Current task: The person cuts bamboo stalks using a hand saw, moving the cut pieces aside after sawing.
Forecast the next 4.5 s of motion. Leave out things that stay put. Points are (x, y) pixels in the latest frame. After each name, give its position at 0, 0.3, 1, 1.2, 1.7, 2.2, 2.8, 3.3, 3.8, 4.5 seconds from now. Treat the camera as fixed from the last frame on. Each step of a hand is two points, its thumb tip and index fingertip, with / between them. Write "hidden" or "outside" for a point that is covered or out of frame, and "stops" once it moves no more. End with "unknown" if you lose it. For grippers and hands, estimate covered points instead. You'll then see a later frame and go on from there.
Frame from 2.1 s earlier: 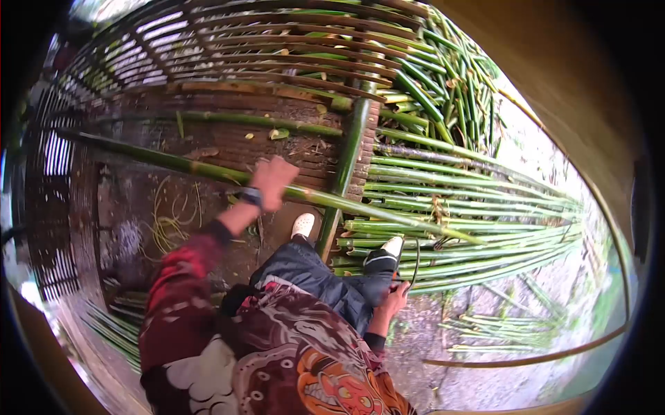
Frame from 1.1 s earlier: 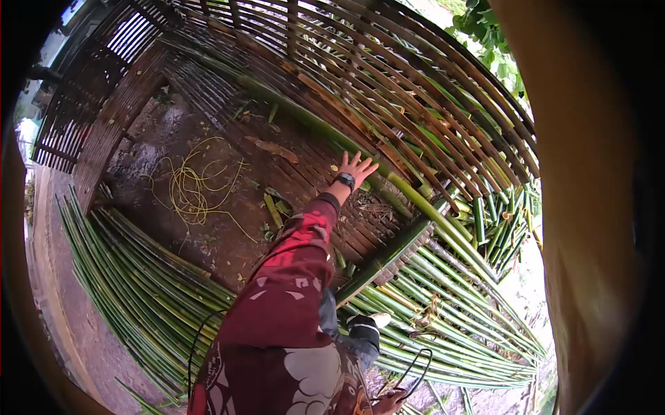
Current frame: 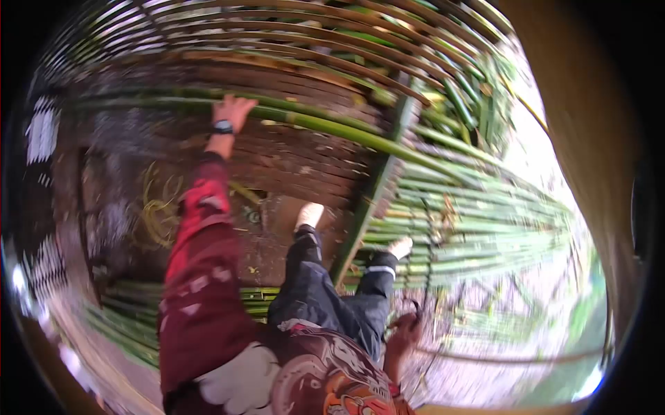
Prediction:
metal-framed hand saw: (424, 259) (406, 191) (407, 172) (416, 223) (441, 221) (444, 218) (439, 199) stops
slender yellow-green bamboo stalk: (255, 112) (299, 117) (308, 128) (322, 169) (330, 178) (326, 177) (326, 176) (327, 176) (330, 178) (321, 172)
left hand: (244, 110)/(252, 102) (296, 130)/(312, 108) (325, 139)/(325, 131) (357, 184)/(357, 178) (367, 195)/(365, 188) (365, 192)/(364, 184) (364, 195)/(364, 187) (366, 195)/(364, 187) (365, 191)/(368, 182) (358, 189)/(356, 181)
right hand: (406, 315)/(403, 319) (400, 250)/(397, 255) (399, 215)/(397, 219) (405, 268)/(403, 270) (433, 252)/(430, 258) (440, 248)/(436, 250) (434, 223)/(434, 221) (435, 235)/(433, 238) (438, 224)/(434, 233) (437, 225)/(434, 230)

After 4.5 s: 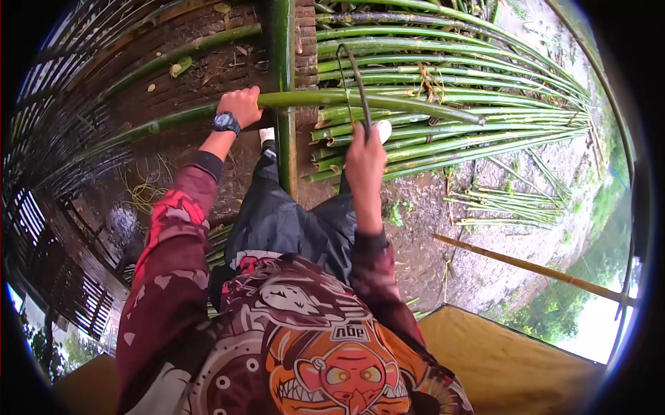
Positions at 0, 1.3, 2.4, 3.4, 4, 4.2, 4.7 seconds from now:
metal-framed hand saw: (357, 89) (355, 78) (348, 95) (352, 116) (343, 83) (349, 79) (357, 126)
right hand: (355, 128)/(358, 133) (351, 137)/(350, 145) (345, 131)/(348, 139) (355, 169)/(353, 174) (346, 131)/(348, 140) (345, 137)/(343, 145) (358, 175)/(361, 173)

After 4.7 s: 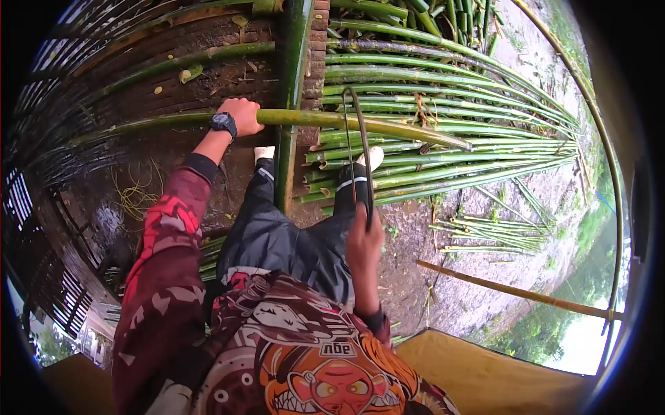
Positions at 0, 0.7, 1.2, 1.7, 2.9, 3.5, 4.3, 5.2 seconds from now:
metal-framed hand saw: (359, 154) (389, 225) (320, 183) hidden (147, 332) (270, 179) (321, 204) (414, 177)
slender yellow-green bamboo stalk: (203, 117) (161, 142) (115, 152) (91, 233) (152, 344) (177, 338) hidden hidden
left hand: (259, 126)/(252, 115) (183, 151)/(165, 166) (187, 122)/(195, 127) (172, 195)/(180, 199) (169, 323)/(172, 321) (202, 355)/(207, 356) (193, 266)/(197, 266) (383, 124)/(389, 104)
right hand: (358, 200)/(360, 198) (365, 269)/(367, 264) (322, 231)/(333, 222) (329, 215)/(339, 204) (133, 334)/(137, 322) (245, 181)/(261, 185) (324, 236)/(316, 242) (412, 188)/(406, 187)

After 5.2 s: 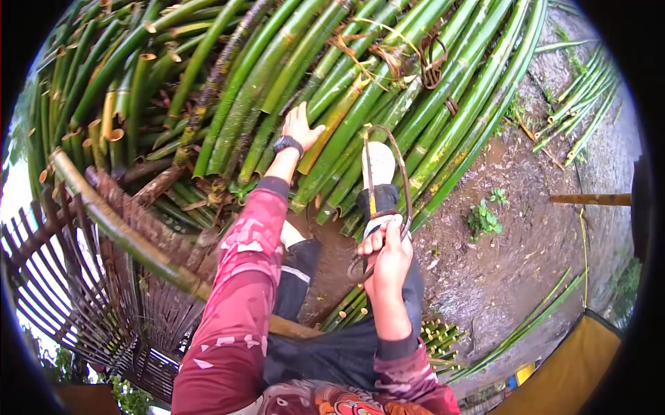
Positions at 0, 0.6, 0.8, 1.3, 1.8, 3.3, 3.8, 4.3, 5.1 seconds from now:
metal-framed hand saw: (387, 192) (396, 189) (397, 193) (390, 179) (390, 176) (419, 352) (348, 352) (371, 387) (264, 355)
short yellow and green bamboo offcuts: (332, 112) (341, 127) (230, 49) hidden hidden hidden hidden hidden hidden
thick dark green bamboo stalk: (308, 44) (308, 44) (308, 44) (319, 41) (319, 53) (247, 274) (140, 239) (130, 296) (151, 334)
left hand: (323, 126)/(301, 100) (346, 142)/(330, 126) (242, 37)/(208, 33) (304, 95)/(291, 68) (303, 116)/(292, 104) (215, 374)/(209, 339) (138, 373)/(123, 366) (123, 307)/(115, 301) (142, 349)/(156, 366)
right hand: (398, 217)/(384, 226) (411, 215)/(395, 225) (408, 214)/(392, 223) (402, 210)/(388, 219) (398, 205)/(384, 214) (449, 356)/(431, 351) (375, 381)/(362, 374) (382, 404)/(384, 392) (289, 385)/(305, 381)

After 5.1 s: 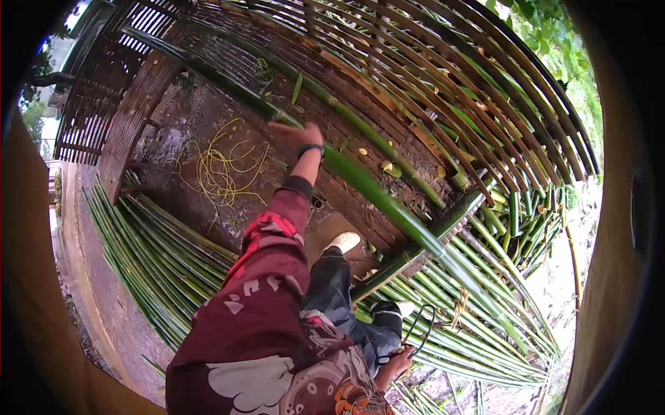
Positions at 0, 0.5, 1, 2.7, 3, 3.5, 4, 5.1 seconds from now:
metal-framed hand saw: (418, 332) (430, 348) (437, 322) hidden hidden (459, 276) (420, 330) (442, 248)
thick dark green bamboo stalk: (359, 178) (365, 185) (364, 187) (392, 184) (423, 214) (445, 233) (432, 221) (424, 215)
left hand: (309, 119)/(269, 123) (324, 126)/(293, 130) (323, 119)/(294, 122) (299, 78)/(266, 89) (374, 129)/(364, 110) (404, 155)/(405, 151) (412, 161)/(409, 157) (401, 165)/(393, 162)
right hand: (415, 349)/(404, 350) (424, 367)/(413, 366) (461, 312)/(447, 318) (469, 256)/(456, 267) (471, 258)/(456, 261) (466, 253)/(456, 261) (412, 331)/(410, 327) (415, 274)/(412, 276)

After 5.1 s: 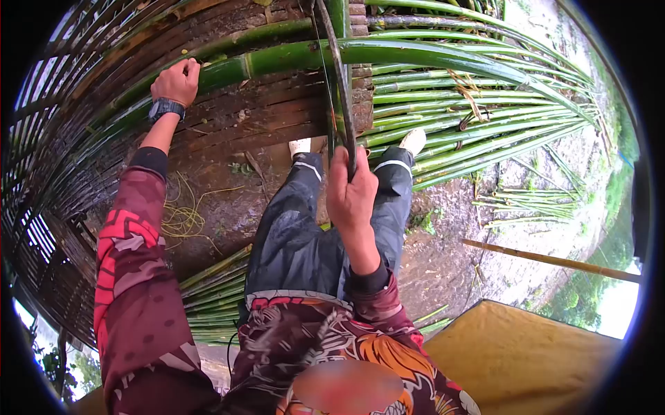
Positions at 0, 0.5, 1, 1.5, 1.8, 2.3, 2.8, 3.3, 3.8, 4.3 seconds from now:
metal-framed hand saw: (337, 78) (326, 62) (413, 121) (441, 116) (441, 105) (452, 140) (466, 127) (464, 133) (448, 72) (450, 68)
thick dark green bamboo stalk: (296, 56) (298, 52) (352, 70) (393, 80) (393, 80) (405, 83) (412, 89) (407, 87) stops
left hand: (195, 59)/(192, 66) (213, 62)/(202, 52) (270, 93)/(265, 72) (308, 96)/(305, 74) (310, 97)/(306, 72) (368, 95)/(366, 74) (381, 98)/(381, 78) (378, 94)/(378, 75) stops
right hand: (337, 155)/(338, 159) (319, 136)/(328, 148) (405, 207)/(404, 205) (440, 181)/(436, 181) (446, 165)/(442, 165) (458, 202)/(455, 200) (474, 185)/(469, 183) (474, 195)/(470, 188) (452, 119)/(448, 122) (455, 105)/(453, 110)

